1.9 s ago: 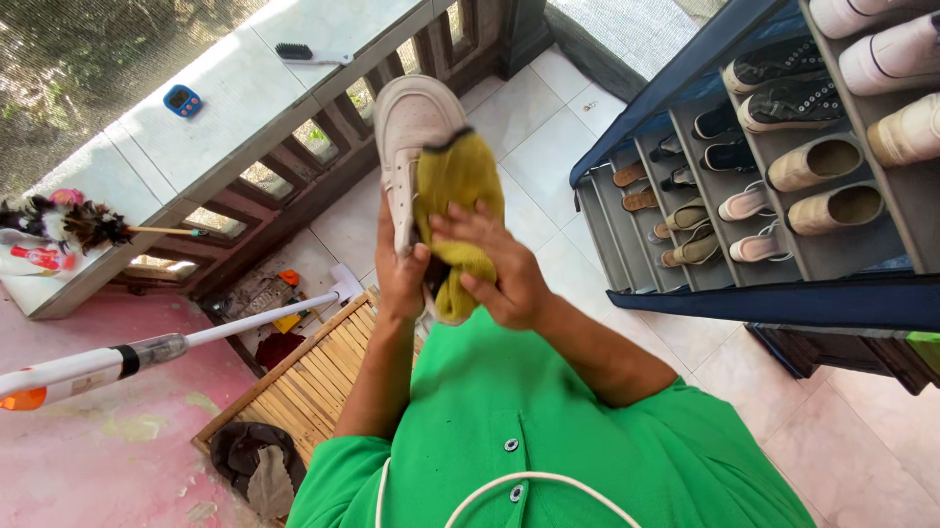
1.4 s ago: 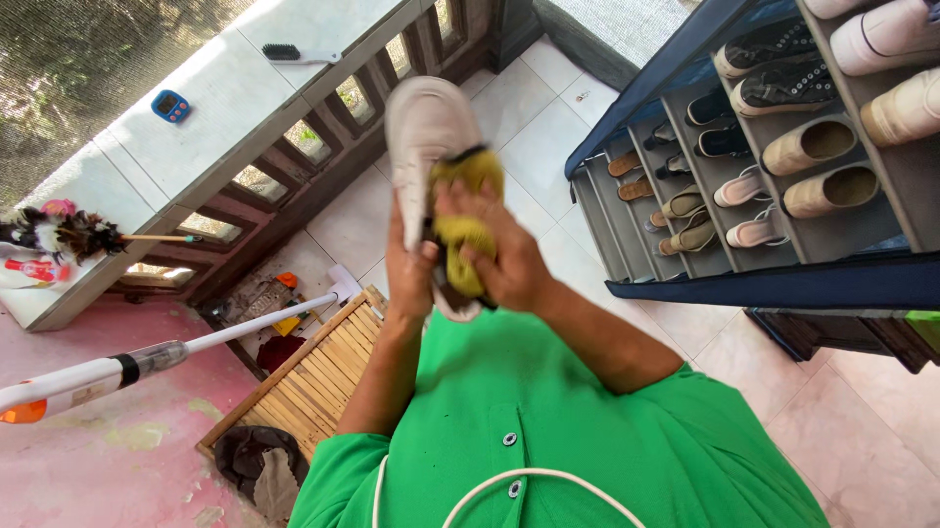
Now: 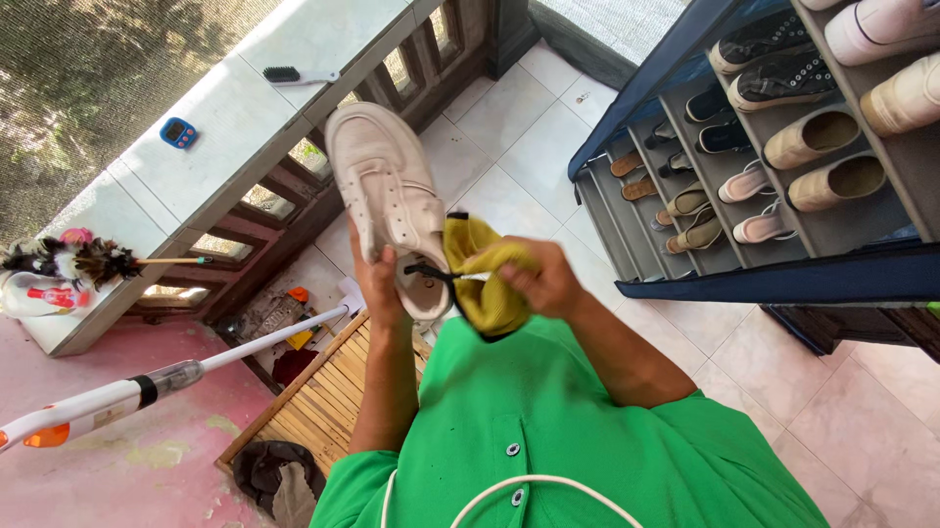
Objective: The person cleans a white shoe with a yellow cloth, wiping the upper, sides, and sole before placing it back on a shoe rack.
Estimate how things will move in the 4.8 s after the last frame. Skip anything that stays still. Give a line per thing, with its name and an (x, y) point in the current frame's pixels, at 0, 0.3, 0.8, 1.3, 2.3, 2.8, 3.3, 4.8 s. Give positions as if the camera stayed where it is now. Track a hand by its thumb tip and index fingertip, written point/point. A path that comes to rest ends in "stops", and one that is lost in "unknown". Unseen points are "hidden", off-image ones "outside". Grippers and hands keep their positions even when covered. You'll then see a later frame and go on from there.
white laceless sneaker: (391, 208) (441, 222) (353, 192) (396, 199) (419, 201) (404, 195) (449, 217) (471, 230)
yellow cleaning cloth: (485, 274) (501, 189) (453, 255) (473, 258) (544, 219) (467, 247) (506, 174) (587, 193)
left hand: (391, 252)/(354, 200) (442, 266)/(415, 200) (346, 240)/(373, 200) (390, 260)/(403, 204) (424, 251)/(382, 191) (401, 256)/(368, 193) (459, 265)/(422, 196) (448, 276)/(435, 203)
right hand: (505, 261)/(490, 254) (504, 215)/(489, 176) (465, 310)/(447, 267) (470, 260)/(449, 207) (585, 182)/(562, 159) (469, 289)/(452, 266) (479, 228)/(473, 195) (606, 185)/(559, 175)

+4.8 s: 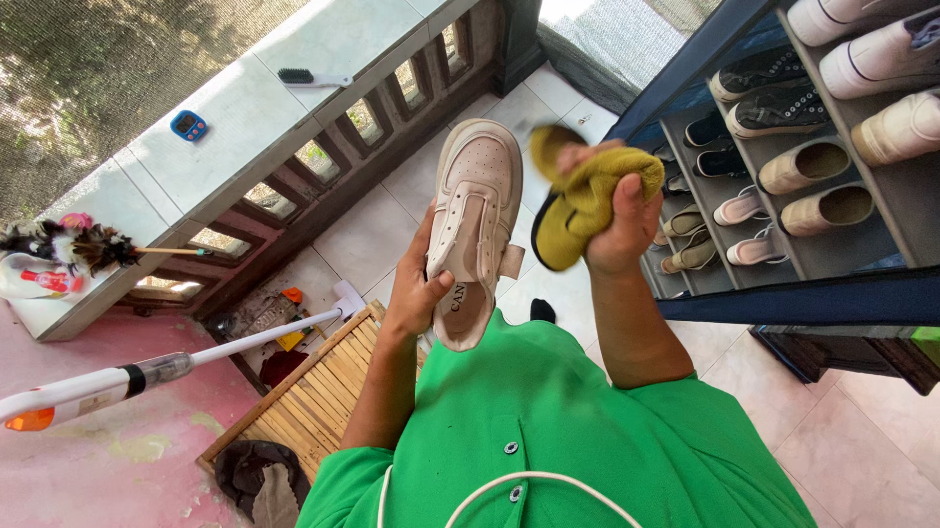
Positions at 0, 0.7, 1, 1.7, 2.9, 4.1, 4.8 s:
white laceless sneaker: (473, 232) (411, 216) (450, 218) (495, 177) (539, 197) (355, 216) (338, 230)
yellow cleaning cloth: (587, 198) (554, 223) (511, 203) (610, 179) (664, 197) (460, 239) (389, 241)
left hand: (450, 274)/(438, 205) (394, 270)/(375, 206) (444, 274)/(420, 207) (488, 237)/(460, 183) (505, 223)/(511, 181) (359, 241)/(303, 226) (337, 271)/(327, 237)
right hand: (606, 190)/(561, 179) (620, 177)/(588, 167) (500, 265)/(485, 223) (639, 216)/(600, 175) (693, 242)/(630, 180) (437, 288)/(419, 254) (370, 325)/(348, 277)

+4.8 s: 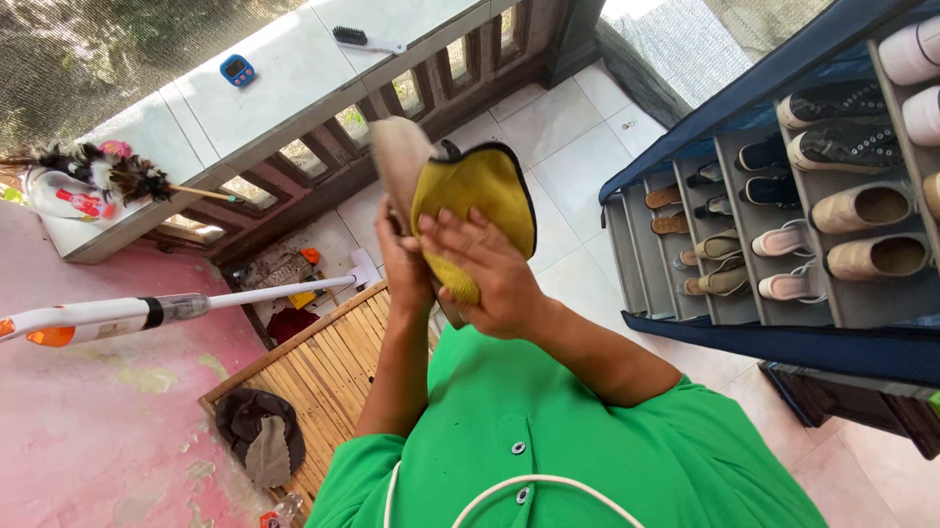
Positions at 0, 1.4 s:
white laceless sneaker: (410, 191) (345, 234)
yellow cleaning cloth: (473, 210) (445, 262)
left hand: (407, 231)/(392, 196) (303, 255)/(328, 206)
right hand: (437, 288)/(426, 237) (429, 309)/(405, 285)

